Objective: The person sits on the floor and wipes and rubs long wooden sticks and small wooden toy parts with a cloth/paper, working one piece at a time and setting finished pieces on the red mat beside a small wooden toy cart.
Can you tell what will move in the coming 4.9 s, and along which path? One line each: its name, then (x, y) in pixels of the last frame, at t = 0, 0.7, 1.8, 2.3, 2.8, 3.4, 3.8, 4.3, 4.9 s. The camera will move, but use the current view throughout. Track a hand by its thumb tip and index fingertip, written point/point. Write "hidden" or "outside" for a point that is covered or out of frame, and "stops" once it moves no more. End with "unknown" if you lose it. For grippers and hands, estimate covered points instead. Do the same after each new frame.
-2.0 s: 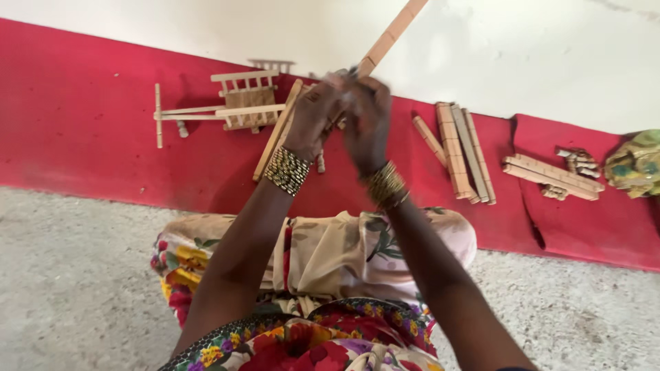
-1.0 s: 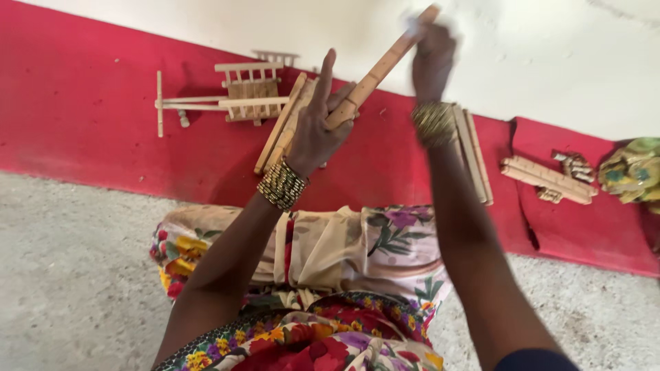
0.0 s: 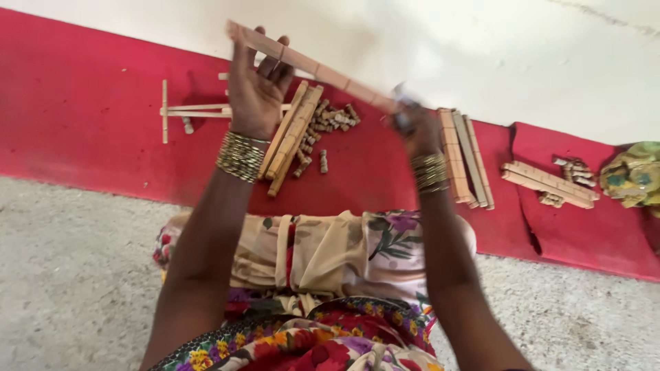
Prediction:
long notched wooden stick: (320, 71) (356, 89) (339, 91) (324, 90) (327, 77) (329, 93) (339, 96) (354, 106) (337, 100)
crumpled pale blue-white sanding paper: (402, 103) (352, 68) (343, 87) (391, 115) (387, 96) (381, 102) (348, 96) (324, 95) (346, 97)
left hand: (233, 38)/(266, 32) (320, 48)/(329, 46) (302, 54)/(305, 33) (234, 32)/(249, 48) (266, 23)/(281, 45) (249, 51)/(256, 80) (263, 62)/(265, 85) (285, 70)/(285, 93) (284, 66)/(297, 69)
right hand: (406, 109)/(402, 96) (360, 98)/(359, 72) (354, 108)/(355, 82) (393, 123)/(394, 106) (385, 96)/(381, 80) (387, 102)/(386, 84) (359, 108)/(355, 89) (328, 116)/(327, 97) (358, 112)/(354, 100)

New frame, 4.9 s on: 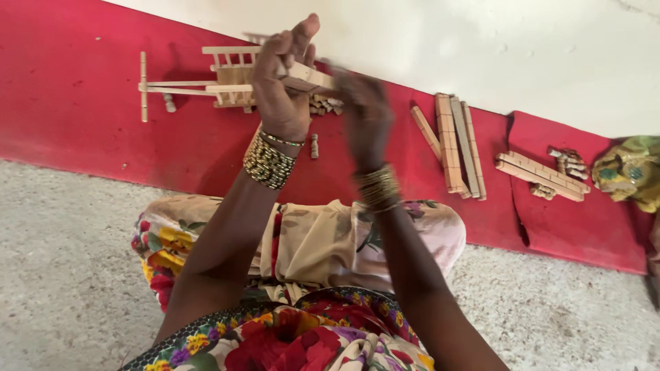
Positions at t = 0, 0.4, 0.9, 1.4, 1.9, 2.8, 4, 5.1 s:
long notched wooden stick: (328, 82) (338, 89) (354, 96) (326, 85) (352, 92) (322, 79) (334, 59) (355, 83)
crumpled pale blue-white sanding paper: (338, 78) (350, 86) (320, 78) (392, 103) (315, 85) (382, 90) (402, 68) (326, 83)
left hand: (270, 43)/(285, 47) (229, 25)/(252, 57) (268, 29)/(278, 57) (217, 21)/(264, 49) (242, 34)/(263, 65) (225, 33)/(233, 64) (214, 8)/(250, 32) (226, 31)/(248, 52)
right hand: (350, 95)/(347, 83) (360, 104)/(356, 88) (330, 103)/(326, 77) (387, 112)/(380, 97) (329, 111)/(324, 77) (391, 90)/(387, 79) (401, 71)/(404, 48) (355, 105)/(339, 64)

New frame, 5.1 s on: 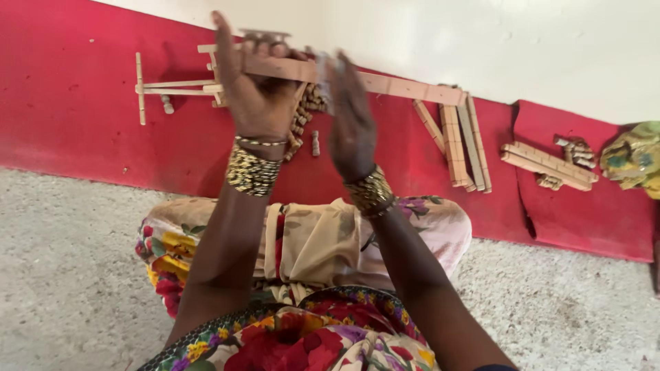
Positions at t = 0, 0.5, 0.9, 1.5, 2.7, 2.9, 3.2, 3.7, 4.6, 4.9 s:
long notched wooden stick: (353, 79) (316, 64) (313, 60) (305, 64) (336, 78) (339, 77) (301, 61) (305, 59) (306, 64) (336, 86)
crumpled pale blue-white sanding paper: (324, 80) (395, 81) (385, 87) (372, 83) (316, 63) (301, 59) (399, 82) (404, 85) (407, 75) (307, 78)
left hand: (219, 32)/(243, 52) (172, 9)/(224, 32) (196, 3)/(245, 19) (163, 26)/(215, 35) (214, 17)/(257, 35) (193, 19)/(244, 41) (126, 14)/(181, 23) (133, 23)/(236, 12) (166, 52)/(228, 57) (225, 52)/(271, 66)
right hand: (354, 102)/(336, 61) (402, 90)/(398, 63) (384, 91)/(374, 69) (384, 86)/(383, 68) (328, 79)/(324, 58) (322, 84)/(319, 60) (403, 90)/(405, 65) (400, 86)/(393, 72) (407, 74)/(406, 67) (323, 98)/(318, 75)

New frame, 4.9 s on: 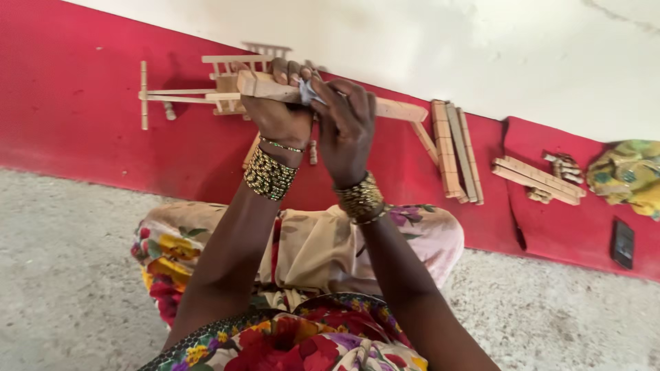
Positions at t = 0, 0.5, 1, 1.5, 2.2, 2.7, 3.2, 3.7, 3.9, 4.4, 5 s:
long notched wooden stick: (335, 99) (309, 64) (321, 60) (328, 57) (326, 56) (345, 77) (339, 68) (363, 73) (353, 71) (356, 73) (370, 83)
crumpled pale blue-white sanding paper: (308, 91) (359, 117) (375, 114) (328, 110) (321, 130) (356, 87) (326, 116) (393, 20) (340, 95) (349, 91) (388, 32)
left hand: (231, 65)/(274, 79) outside (306, 81)/(328, 79) (314, 78)/(336, 97) (306, 72)/(335, 90) (324, 82)/(345, 96) (320, 88)/(339, 106) (341, 112)/(341, 127) (343, 132)/(337, 116) (315, 97)/(339, 117) (340, 112)/(342, 120)
right hand: (322, 110)/(318, 88) (361, 120)/(357, 110) (375, 110)/(371, 103) (331, 127)/(333, 101) (324, 133)/(323, 120) (356, 87)/(362, 75) (341, 113)/(333, 100) (400, 23)/(401, 11) (351, 103)/(346, 90) (356, 98)/(349, 91) (391, 37)/(408, 17)

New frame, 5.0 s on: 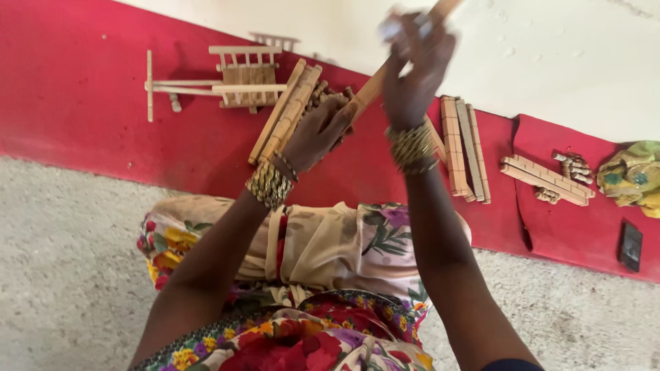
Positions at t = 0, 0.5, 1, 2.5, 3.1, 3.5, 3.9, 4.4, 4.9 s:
long notched wooden stick: (379, 79) (381, 67) (386, 81) (344, 66) (325, 62) (364, 80) (351, 57) (360, 70) (330, 51)
crumpled pale blue-white sanding paper: (400, 29) (349, 96) (468, 13) (330, 102) (334, 139) (410, 8) (339, 99) outside (337, 131)
left hand: (349, 109)/(350, 116) (340, 116)/(343, 114) (345, 121)/(343, 120) (303, 74)/(334, 81) (324, 72)/(330, 80) (332, 103)/(347, 123) (294, 73)/(345, 97) (306, 91)/(349, 105) (313, 67)/(331, 71)
right hand: (403, 34)/(422, 14) (365, 101)/(354, 92) (468, 10)/(471, 0) (333, 114)/(330, 108) (329, 148)/(329, 131) (398, 19)/outside (342, 107)/(339, 104) outside (324, 141)/(318, 128)

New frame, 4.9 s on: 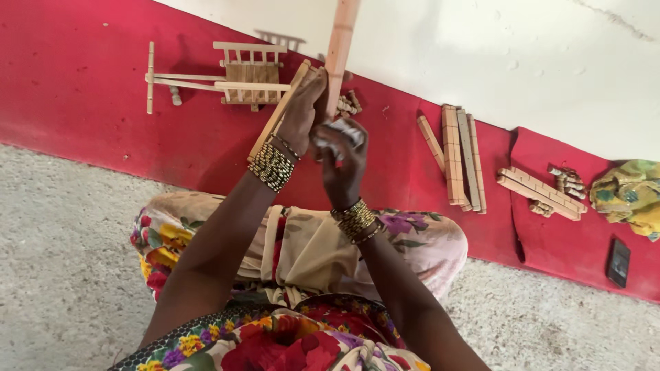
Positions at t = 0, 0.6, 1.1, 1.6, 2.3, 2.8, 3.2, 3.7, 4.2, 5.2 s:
long notched wooden stick: (337, 57) (368, 77) (374, 69) (358, 71) (363, 89) (345, 75) (361, 80) (340, 79) (366, 70) (362, 85)
crumpled pale blue-white sanding paper: (340, 136) (370, 109) (416, 44) (411, 37) (421, 18) (345, 114) outside (347, 120) outside (354, 96)
left hand: (319, 72)/(337, 77) (327, 77)/(350, 112) (322, 82)/(354, 102) (314, 84)/(343, 111) (345, 92)/(362, 106) (324, 74)/(351, 88) (337, 102)/(354, 111) (331, 95)/(339, 99) (328, 83)/(355, 106) (342, 118)/(343, 108)
right hand: (326, 146)/(322, 133) (354, 118)/(352, 107) (405, 47)/(423, 25) (400, 39)/(394, 24) (406, 29)/(407, 10) (343, 127)/(333, 117) outside (342, 124)/(334, 115) outside (357, 93)/(365, 82)

